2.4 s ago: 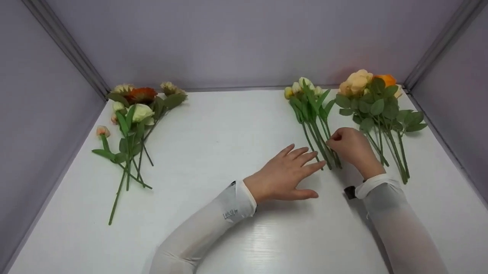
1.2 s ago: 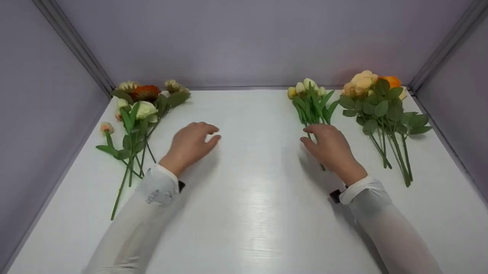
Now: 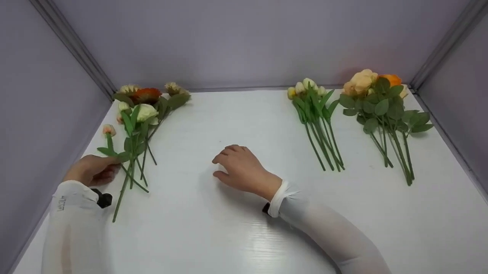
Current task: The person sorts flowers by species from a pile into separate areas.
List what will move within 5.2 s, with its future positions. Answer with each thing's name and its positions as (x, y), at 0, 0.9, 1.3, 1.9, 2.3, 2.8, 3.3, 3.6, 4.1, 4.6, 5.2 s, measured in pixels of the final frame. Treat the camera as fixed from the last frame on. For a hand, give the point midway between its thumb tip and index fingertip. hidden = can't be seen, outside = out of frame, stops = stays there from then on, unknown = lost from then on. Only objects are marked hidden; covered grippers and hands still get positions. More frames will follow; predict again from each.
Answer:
peach tulip: (121, 162) (201, 115) (258, 116) (260, 112) (257, 110) (263, 113) (286, 115) (294, 129) stops
left hand: (125, 163) (206, 120) (261, 120) (264, 119) (262, 117) (266, 120) (277, 136) (282, 143) (281, 143) (278, 139) (167, 119)
right hand: (216, 167) (262, 142) (282, 132) (270, 149) (269, 150) (271, 146) (297, 139) (305, 145) (306, 147) (304, 131) (264, 141)

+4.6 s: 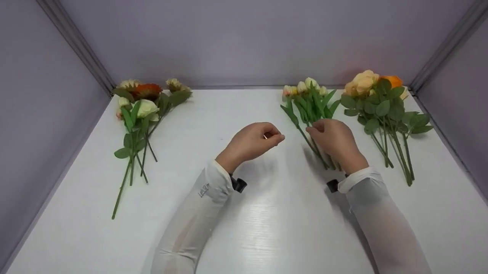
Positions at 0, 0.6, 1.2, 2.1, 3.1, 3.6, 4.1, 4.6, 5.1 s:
white tulip: (133, 135) (132, 136) (131, 138) (128, 129) (266, 107) (264, 105) (268, 106) (294, 108) (308, 123)
left hand: (282, 138) (169, 115) (132, 136) (131, 122) (268, 112) (268, 109) (272, 111) (279, 124) unknown
right hand: (307, 130) (267, 140) (214, 168) (228, 156) (277, 136) (273, 148) (275, 141) (305, 132) (325, 139)

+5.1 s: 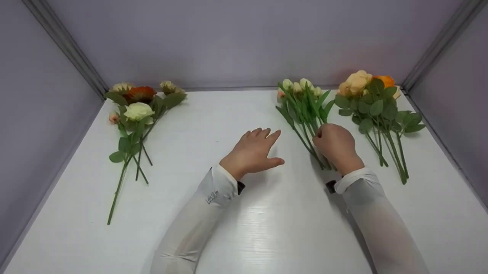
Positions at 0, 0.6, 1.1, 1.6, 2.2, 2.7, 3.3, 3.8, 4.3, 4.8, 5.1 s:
cream and pink tulip: (127, 147) (127, 147) (127, 147) (127, 147) (127, 147) (119, 126) (232, 106) (257, 107) (265, 106) (306, 111) (310, 120)
right hand: (321, 140) (313, 137) (267, 137) (213, 164) (212, 175) (239, 154) (278, 136) (273, 142) (280, 141) (317, 134) (325, 140)

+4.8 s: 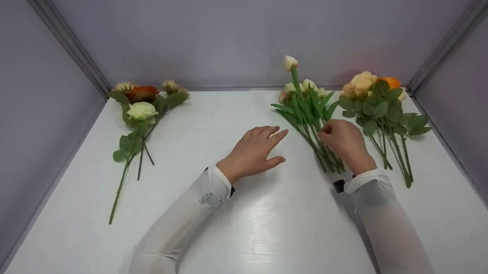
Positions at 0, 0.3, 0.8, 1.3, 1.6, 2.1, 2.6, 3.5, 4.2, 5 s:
cream and pink tulip: (310, 113) (313, 122) stops
white rose: (130, 158) (130, 158) (130, 158) (130, 158) (130, 158) (128, 158) (129, 156) (232, 109) (257, 111) (347, 84)
left hand: (286, 143) (283, 160) unknown
right hand: (321, 136) (329, 142) (329, 145) (294, 131) (256, 144) (216, 169) (216, 171) (274, 147) (272, 153) (346, 121)

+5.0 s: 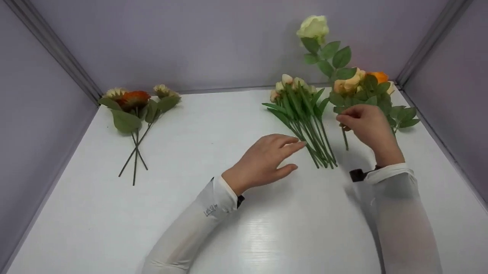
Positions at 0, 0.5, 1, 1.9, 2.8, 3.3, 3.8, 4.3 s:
white rose: (334, 81) (379, 99) (379, 110) (374, 108) stops
left hand: (301, 153) (313, 176) (311, 175) (226, 127) (145, 136) (147, 135) (148, 137) (141, 144)
right hand: (336, 117) (378, 125) (381, 141) (279, 136) (218, 174) (220, 171) stops

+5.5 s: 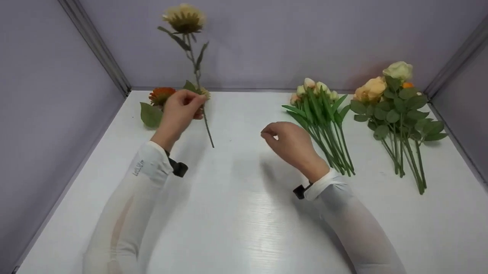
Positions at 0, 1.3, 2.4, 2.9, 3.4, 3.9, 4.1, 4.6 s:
cream sunflower: (196, 76) (292, 108) (244, 126) stops
orange sunflower: (158, 116) (158, 116) (158, 116) (158, 116) (158, 116) (157, 129) (152, 126) (155, 92)
left hand: (206, 98) (271, 150) (238, 173) (221, 159) (158, 138) (158, 141) (156, 139) (170, 110)
right hand: (262, 135) (288, 116) (248, 129) (248, 129) (277, 119) (287, 125) (286, 126) (290, 122)

